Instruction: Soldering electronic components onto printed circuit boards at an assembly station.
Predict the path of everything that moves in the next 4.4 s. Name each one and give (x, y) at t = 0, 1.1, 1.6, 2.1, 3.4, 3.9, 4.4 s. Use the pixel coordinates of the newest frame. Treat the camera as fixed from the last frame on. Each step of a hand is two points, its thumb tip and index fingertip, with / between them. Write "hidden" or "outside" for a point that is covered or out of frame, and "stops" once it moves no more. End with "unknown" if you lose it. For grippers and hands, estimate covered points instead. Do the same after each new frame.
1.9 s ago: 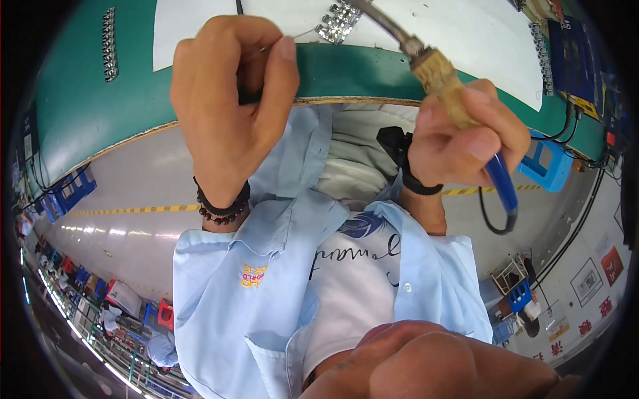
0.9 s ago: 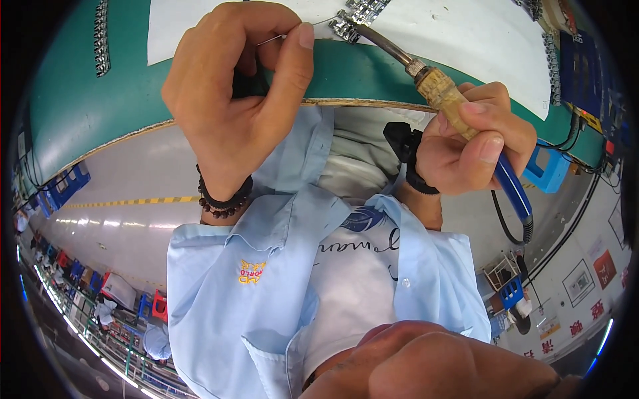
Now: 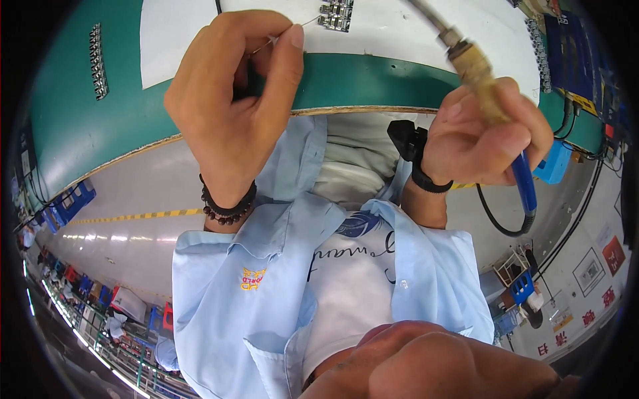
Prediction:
soldering iron with blue handle: (485, 94) (450, 100) (455, 99) (454, 99) (467, 102) (457, 96) (466, 95)
thin solder wire: (298, 27) (294, 41) (291, 36) (292, 23) (298, 25) (291, 37) (289, 17)
left hand: (312, 31)/(298, 32) (316, 37)/(309, 36) (322, 31)/(316, 34) (319, 27)/(313, 26) (287, 39)/(278, 45) (314, 36)/(305, 46) (313, 25)/(307, 28)
right hand: (521, 151)/(503, 85) (478, 129)/(460, 82) (481, 118)/(470, 81) (491, 118)/(472, 74) (505, 125)/(484, 86) (492, 124)/(470, 81) (503, 122)/(482, 79)

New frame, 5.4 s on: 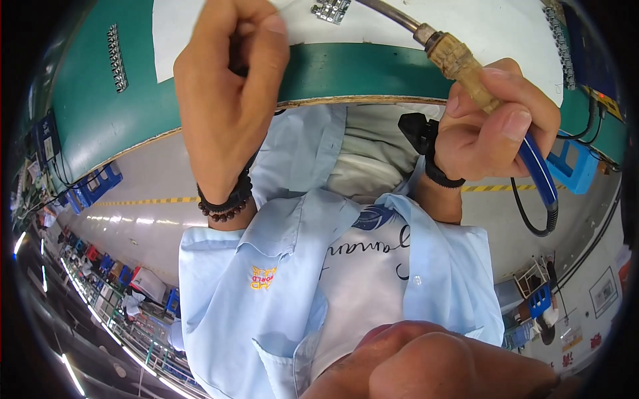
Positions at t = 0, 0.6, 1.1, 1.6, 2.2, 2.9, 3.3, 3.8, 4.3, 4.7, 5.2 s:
soldering iron with blue handle: (474, 86) (443, 89) (441, 87) (462, 89) (494, 86) (505, 98) (517, 104) (542, 99) (531, 86) (505, 65) hidden
thin solder wire: (285, 7) (303, 29) (305, 25) (278, 10) (290, 8) (295, 23) (298, 31) (292, 24) (271, 39) (255, 52) (236, 69)
circuit board strip with metal components: (333, 7) (333, 7) (333, 7) (333, 7) outside outside outside outside (106, 68) (96, 85) (107, 68)
left hand: (288, 19)/(281, 22) (311, 38)/(306, 36) (309, 34)/(308, 34) (272, 21)/(264, 24) (324, 26)/(301, 14) (329, 44)/(317, 16) (324, 48)/(312, 22) (320, 44)/(307, 20) (120, 92)/(106, 96) (103, 108)/(100, 115) (246, 45)/(237, 66)
right hand: (513, 117)/(492, 66) (482, 129)/(467, 72) (470, 119)/(452, 76) (502, 126)/(476, 75) (536, 123)/(517, 71) (551, 166)/(527, 100) (551, 182)/(537, 113) (562, 172)/(560, 116) (557, 141)/(550, 95) (534, 121)/(533, 82) (584, 92)/(585, 77)

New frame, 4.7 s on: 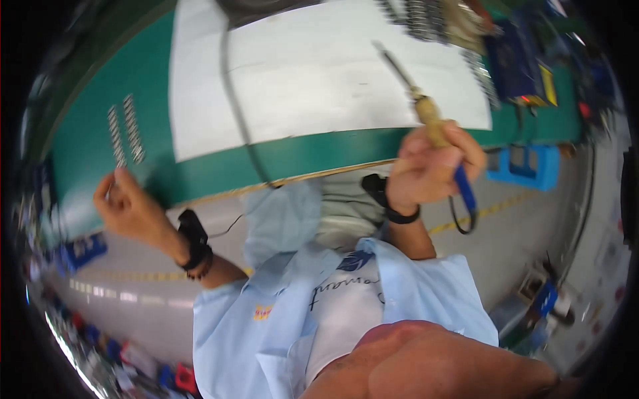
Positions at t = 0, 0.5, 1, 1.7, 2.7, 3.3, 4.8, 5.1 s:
soldering iron with blue handle: (432, 124) (527, 104) (509, 90) (467, 90) (398, 105) (389, 141) (461, 110) (466, 105)
thin solder wire: (263, 136) (249, 148) (261, 150) (256, 140) (343, 123) (357, 169) (301, 76) (312, 71)
circuit board strip with metal components: (117, 138) (129, 125) stops
circuit board strip with metal components: (482, 78) (482, 78) (484, 85) (398, 91) (369, 82) (374, 90) stops
left hand: (125, 161)/(119, 167) (256, 129)/(250, 146) (275, 125)/(259, 150) (260, 132)/(250, 146) (345, 131)/(345, 127) (347, 167)/(343, 165) (274, 96)/(260, 112) (287, 95)/(272, 113)
right hand: (457, 155)/(456, 128) (505, 114)/(504, 102) (496, 115)/(495, 106) (435, 105)/(445, 100) (371, 135)/(380, 128) (361, 166)/(379, 156) (459, 136)/(458, 100) (462, 132)/(468, 98)

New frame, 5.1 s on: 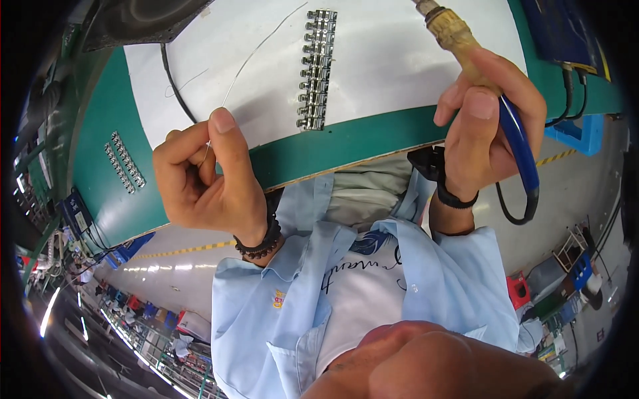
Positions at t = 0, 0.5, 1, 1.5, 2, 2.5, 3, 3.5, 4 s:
soldering iron with blue handle: (471, 62) (436, 77) (428, 68) (466, 51) (442, 40) (433, 37) (474, 45) (466, 71) (440, 60)
thin solder wire: (243, 66) (257, 80) (256, 78) (251, 77) (256, 73) (255, 69) (328, 108) (255, 75) (266, 72)
circuit board strip with metal components: (316, 70) (316, 70) (316, 70) (316, 70) (316, 70) (316, 70) (312, 52) (301, 76) (301, 76)
left hand: (220, 109)/(212, 134) (242, 114)/(226, 138) (246, 108)/(230, 130) (242, 107)/(226, 127) (249, 97)/(237, 119) (245, 95)/(233, 116) (312, 117)/(301, 122) (244, 98)/(232, 119) (252, 95)/(243, 113)
right hand: (466, 110)/(476, 48) (451, 111)/(459, 56) (442, 94)/(445, 47) (508, 77)/(494, 37) (487, 61)/(471, 27) (461, 51)/(461, 26) (504, 70)/(492, 31) (492, 92)/(507, 64) (469, 79)/(478, 47)

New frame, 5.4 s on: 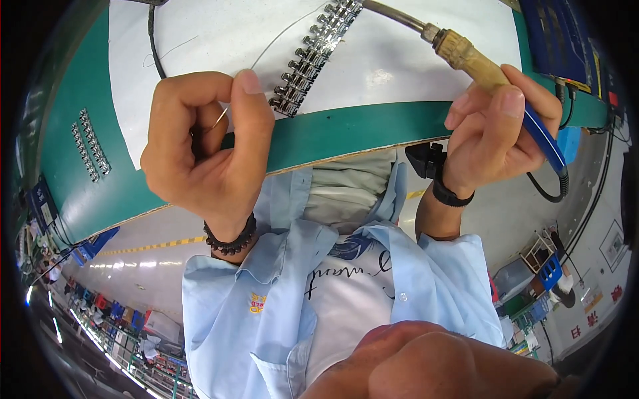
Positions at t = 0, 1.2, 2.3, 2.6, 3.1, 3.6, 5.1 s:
soldering iron with blue handle: (481, 70) (461, 69) (459, 77) (450, 75) (448, 76) (455, 77) (452, 81)
thin solder wire: (269, 47) (279, 51) stops
left hand: (248, 73)/(236, 90) (264, 71)/(249, 88) unknown
right hand: (506, 85)/(509, 67) (487, 85)/(498, 69) (495, 99)/(497, 73) (479, 97)/(490, 70) (476, 96)/(487, 68) (475, 100)/(492, 73) (470, 102)/(494, 71)

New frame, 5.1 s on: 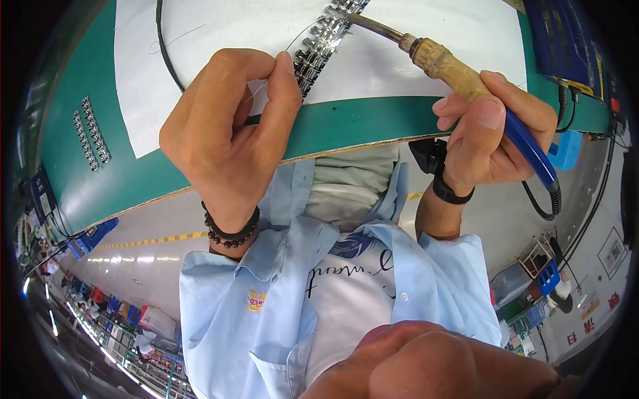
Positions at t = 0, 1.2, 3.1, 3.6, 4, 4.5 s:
soldering iron with blue handle: (459, 77) (459, 72) (457, 67) (455, 66) (461, 60) (483, 85)
thin solder wire: (292, 44) (294, 41) (295, 39) (299, 39) (199, 78) (276, 67)
left hand: (279, 64)/(265, 77) (287, 56)/(273, 69) (288, 54)/(276, 66) (296, 52)/(282, 61) (218, 70)/(206, 79) (265, 86)/(251, 87)
right hand: (477, 98)/(500, 69) (482, 91)/(498, 70) (491, 90)/(489, 62) (487, 82)/(486, 59) (498, 80)/(493, 51) (510, 105)/(521, 85)

